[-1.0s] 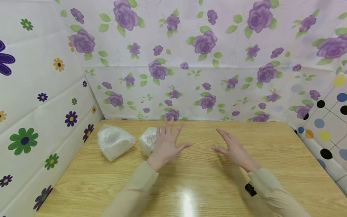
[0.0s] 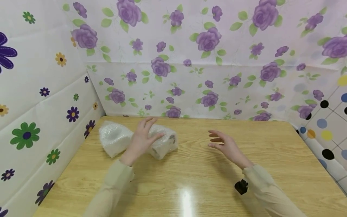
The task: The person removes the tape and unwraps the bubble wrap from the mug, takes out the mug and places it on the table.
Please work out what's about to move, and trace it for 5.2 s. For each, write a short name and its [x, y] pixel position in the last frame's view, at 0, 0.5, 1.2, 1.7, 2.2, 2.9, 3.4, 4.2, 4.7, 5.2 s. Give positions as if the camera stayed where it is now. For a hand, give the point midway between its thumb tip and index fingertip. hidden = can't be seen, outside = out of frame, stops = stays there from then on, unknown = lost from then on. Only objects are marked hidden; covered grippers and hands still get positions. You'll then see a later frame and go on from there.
left hand: [159, 126] [148, 130] [145, 133] [145, 135] [146, 135] [146, 134] [146, 135] [147, 134] [150, 133] [155, 132]
right hand: [205, 136] [199, 136] [191, 135] [184, 134] [178, 134] [175, 134] [171, 134] [172, 134] [175, 134] [180, 132]

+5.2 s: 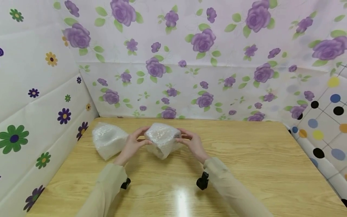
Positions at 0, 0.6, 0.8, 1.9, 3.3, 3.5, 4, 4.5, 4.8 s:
bubble wrap sheet: [163, 140] [171, 140] [174, 140] [187, 141] [196, 143] stops
white mug: [163, 142] [171, 142] [174, 142] [187, 143] [196, 146] stops
left hand: [150, 133] [159, 133] [161, 133] [175, 134] [183, 136] stops
right hand: [175, 133] [184, 133] [186, 133] [198, 135] [208, 137] stops

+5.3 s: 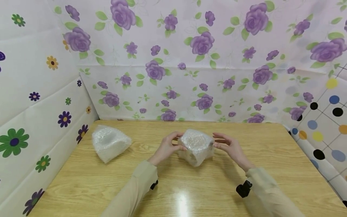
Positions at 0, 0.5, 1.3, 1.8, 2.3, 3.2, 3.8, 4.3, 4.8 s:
left hand: [184, 141] [183, 141] [183, 141] [183, 141] [183, 141] [175, 141] [178, 148] [181, 150] [181, 149]
right hand: [211, 138] [207, 134] [201, 137] [200, 138] stops

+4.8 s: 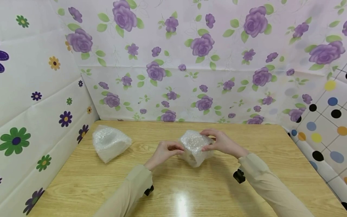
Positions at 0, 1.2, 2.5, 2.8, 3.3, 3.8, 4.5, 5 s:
left hand: [181, 150] [184, 153] [184, 156] [183, 156] [180, 156] [177, 153] [177, 140] [179, 138]

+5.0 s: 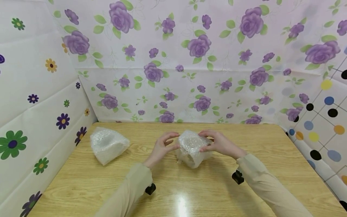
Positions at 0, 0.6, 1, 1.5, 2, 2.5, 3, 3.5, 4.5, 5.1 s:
right hand: [196, 141] [197, 141] [197, 141] [197, 139] [202, 134] [206, 131] [209, 128] [212, 126] [219, 128] [217, 131]

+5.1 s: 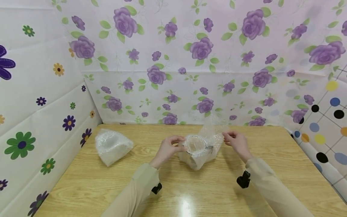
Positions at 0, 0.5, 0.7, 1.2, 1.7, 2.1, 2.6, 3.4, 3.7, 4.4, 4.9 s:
right hand: [220, 133] [212, 136] [210, 138] [208, 144] [204, 147] [203, 147] [203, 149] [203, 149] [203, 147] stops

